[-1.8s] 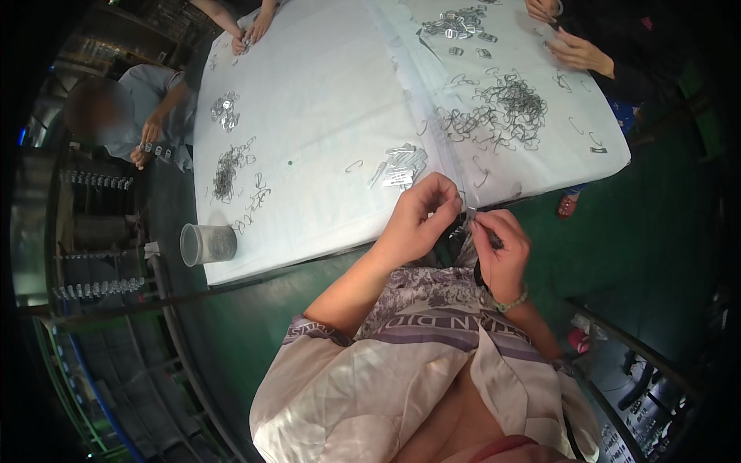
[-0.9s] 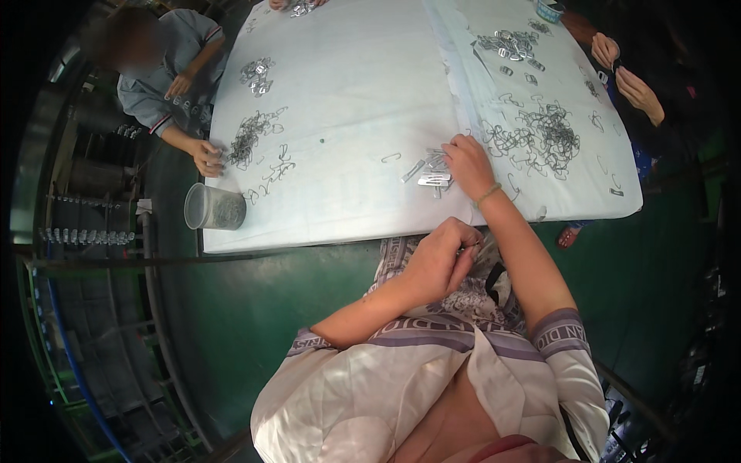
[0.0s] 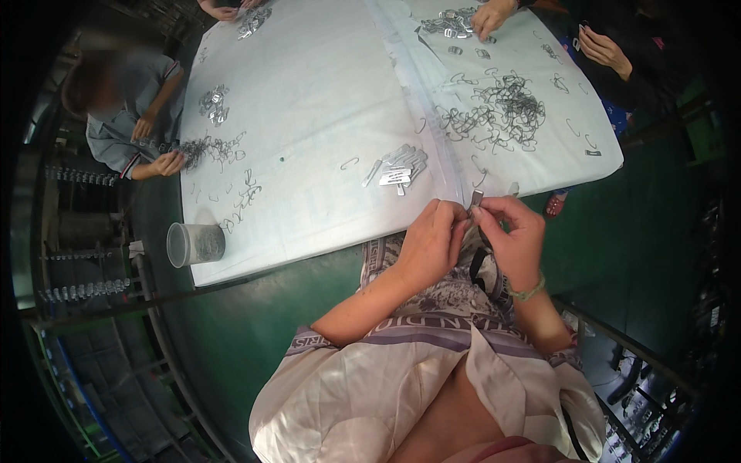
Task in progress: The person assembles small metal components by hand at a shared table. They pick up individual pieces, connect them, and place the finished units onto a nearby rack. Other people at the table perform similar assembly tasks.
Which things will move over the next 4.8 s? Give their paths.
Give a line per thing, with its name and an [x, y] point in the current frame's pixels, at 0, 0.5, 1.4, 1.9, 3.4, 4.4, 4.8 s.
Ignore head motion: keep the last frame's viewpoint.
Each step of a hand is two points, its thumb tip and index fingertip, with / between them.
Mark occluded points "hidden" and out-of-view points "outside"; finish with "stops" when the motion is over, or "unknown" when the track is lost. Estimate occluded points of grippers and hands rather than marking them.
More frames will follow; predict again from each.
chain of metal plates and hooks: [469, 227] [466, 221] [469, 230] [474, 228] [468, 242] [461, 238] [461, 234]
flat silver metal plate: [476, 200] [482, 213] [469, 220] [474, 219] [466, 230] [461, 228] [461, 226]
left hand: [461, 222]/[460, 213] [421, 138]/[424, 133] [487, 81]/[495, 77] [505, 103]/[508, 103] [537, 123]/[540, 124] [451, 72]/[459, 71] [463, 68]/[464, 69]
right hand: [479, 209]/[482, 201] [487, 220]/[489, 215] [477, 229]/[481, 222] [482, 229]/[485, 224] [475, 241]/[478, 235] [469, 236]/[472, 231] [468, 235]/[472, 228]

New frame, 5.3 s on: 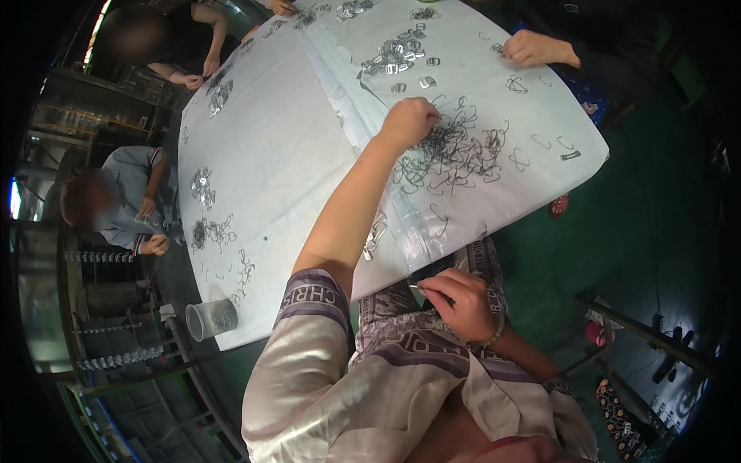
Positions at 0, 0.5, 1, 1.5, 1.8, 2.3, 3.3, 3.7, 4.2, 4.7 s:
chain of metal plates and hooks: [416, 293] [415, 298] [415, 303] [412, 306] [416, 305] [416, 306] [415, 309] [415, 304] [416, 308] [409, 314]
flat silver metal plate: [415, 286] [413, 291] [412, 297] [409, 299] [413, 298] [413, 299] [412, 301] [413, 298] [414, 301] [408, 308]
small bunch of wire hooks: hidden hidden hidden hidden hidden hidden hidden [329, 214] [336, 217] [302, 274]
left hand: [433, 123]/[435, 120] [445, 157]/[447, 154] [418, 159]/[419, 154] [440, 181]/[437, 179] [491, 153]/[490, 149] [528, 142]/[528, 142] [501, 157]/[501, 153] [332, 223]/[327, 218] [339, 217]/[338, 216] [424, 133]/[431, 124]

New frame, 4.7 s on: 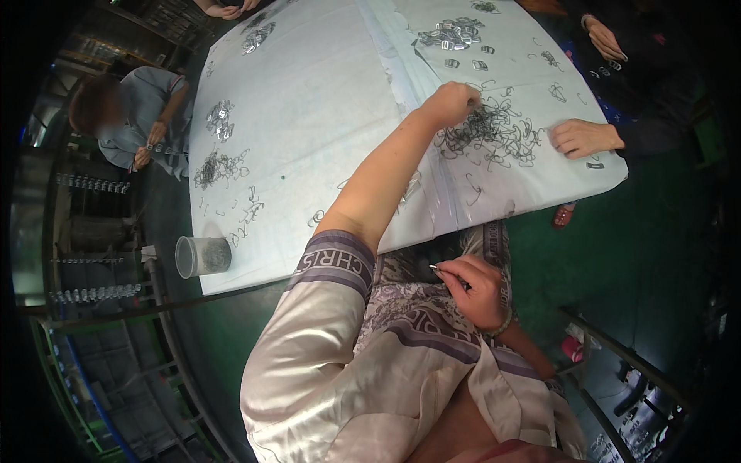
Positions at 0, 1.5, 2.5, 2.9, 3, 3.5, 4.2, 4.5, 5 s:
chain of metal plates and hooks: [434, 273] [440, 262] stops
flat silver metal plate: [434, 266] [442, 255] [441, 255] stops
left hand: [470, 110]/[478, 104] [515, 118]/[519, 106] [517, 115]/[526, 107] [495, 130]/[499, 130] [489, 136]/[492, 136] [496, 109]/[508, 99] [497, 120]/[505, 115] [490, 110]/[498, 110] [489, 123]/[497, 111]
right hand: [446, 272]/[445, 266] [451, 263]/[452, 258] stops

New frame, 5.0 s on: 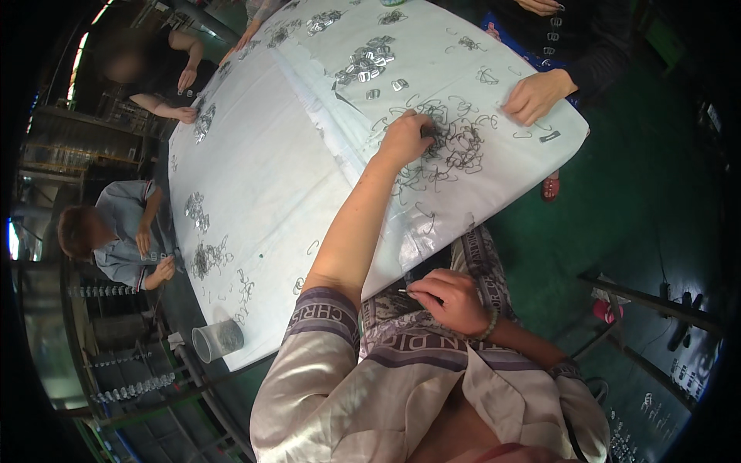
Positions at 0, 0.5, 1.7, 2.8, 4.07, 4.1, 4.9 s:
chain of metal plates and hooks: [408, 297] [411, 296] [420, 297] [402, 320] [410, 284] [410, 284] [414, 289]
flat silver metal plate: [404, 291] [409, 289] [419, 289] hidden hidden hidden hidden
flat silver metal plate: hidden hidden hidden hidden [402, 260] [403, 260] [428, 278]
left hand: [426, 139]/[429, 123] [485, 129]/[489, 128] [409, 299]/[408, 298] [403, 319]/[398, 318] [400, 288]/[395, 284] [399, 288]/[395, 284] [370, 199]/[371, 193]
right hand: [417, 294]/[416, 289] [421, 295]/[419, 289] [425, 297]/[424, 291] [365, 250]/[363, 245] [409, 269]/[409, 265] [409, 269]/[409, 265] [429, 284]/[431, 282]

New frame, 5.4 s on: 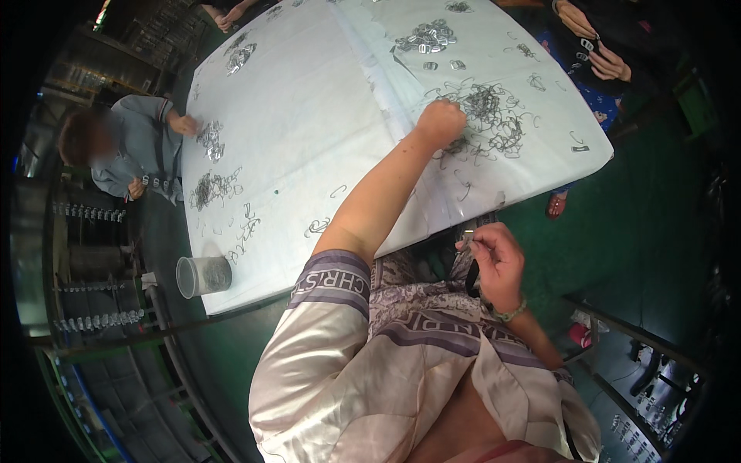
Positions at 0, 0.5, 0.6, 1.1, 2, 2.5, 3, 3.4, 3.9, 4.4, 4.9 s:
chain of metal plates and hooks: [463, 248] [463, 240] [465, 238] [452, 238] [429, 259] [426, 248] [421, 243] [425, 230] [430, 239] [434, 254] [432, 258]
flat silver metal plate: [468, 237] [468, 218] [470, 217] [457, 221] hidden hidden hidden hidden hidden hidden hidden
flat silver metal plate: hidden hidden hidden hidden hidden [397, 167] [404, 159] [421, 195] [430, 217] [459, 230] [460, 234]
wire hook: hidden [441, 134] [457, 153] [446, 215] hidden hidden hidden hidden hidden hidden hidden
left hand: [450, 123]/[451, 122] [442, 134]/[439, 136] [452, 155]/[452, 155] [443, 221]/[441, 218] [427, 260]/[427, 254] [422, 249]/[423, 243] [419, 247]/[419, 241] [420, 237]/[417, 234] [430, 244]/[423, 236] [349, 191]/[347, 188] [327, 210]/[326, 209]
right hand: [472, 241]/[474, 239] [472, 226]/[471, 224] [473, 225]/[473, 222] [462, 229]/[463, 226] [393, 191]/[390, 182] [403, 175]/[405, 166] [406, 164]/[410, 158] [419, 203]/[418, 192] [433, 223]/[433, 211] [460, 237]/[460, 227] [462, 239]/[459, 229]

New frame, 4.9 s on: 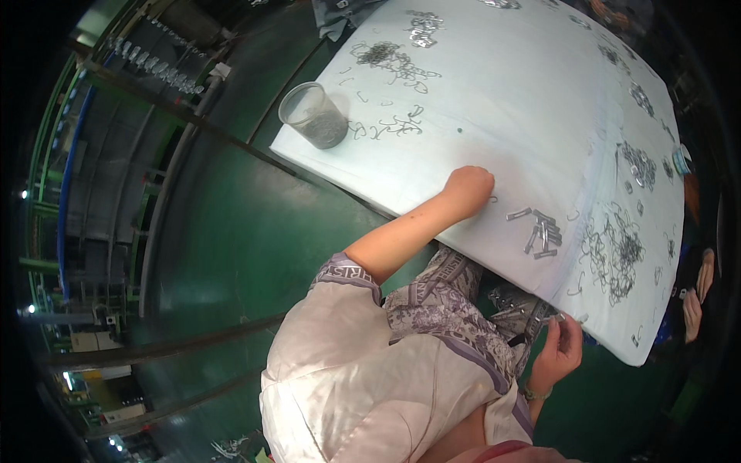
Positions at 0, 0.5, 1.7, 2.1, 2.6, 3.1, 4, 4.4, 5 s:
chain of metal plates and hooks: [523, 311] [522, 306] [543, 312] [547, 314] [541, 312] [537, 308] [546, 311] [554, 312] [550, 320]
flat silver metal plate: hidden hidden hidden hidden hidden [538, 228] [565, 302] [574, 306] [565, 316]
left hand: [477, 186]/[476, 185] [362, 86]/[361, 88] [538, 291]/[538, 288] [547, 303]/[546, 299] [539, 304]/[545, 299] [532, 297]/[540, 296] [542, 306]/[547, 298] [550, 305]/[554, 299] [544, 316]/[548, 308]
right hand: [554, 322]/[561, 315] [544, 319]/[551, 310] [546, 318]/[569, 303] [546, 321]/[573, 308] [548, 310]/[568, 298] [537, 236]/[544, 231] [559, 306]/[564, 306] [568, 310]/[573, 311] [560, 323]/[567, 322]

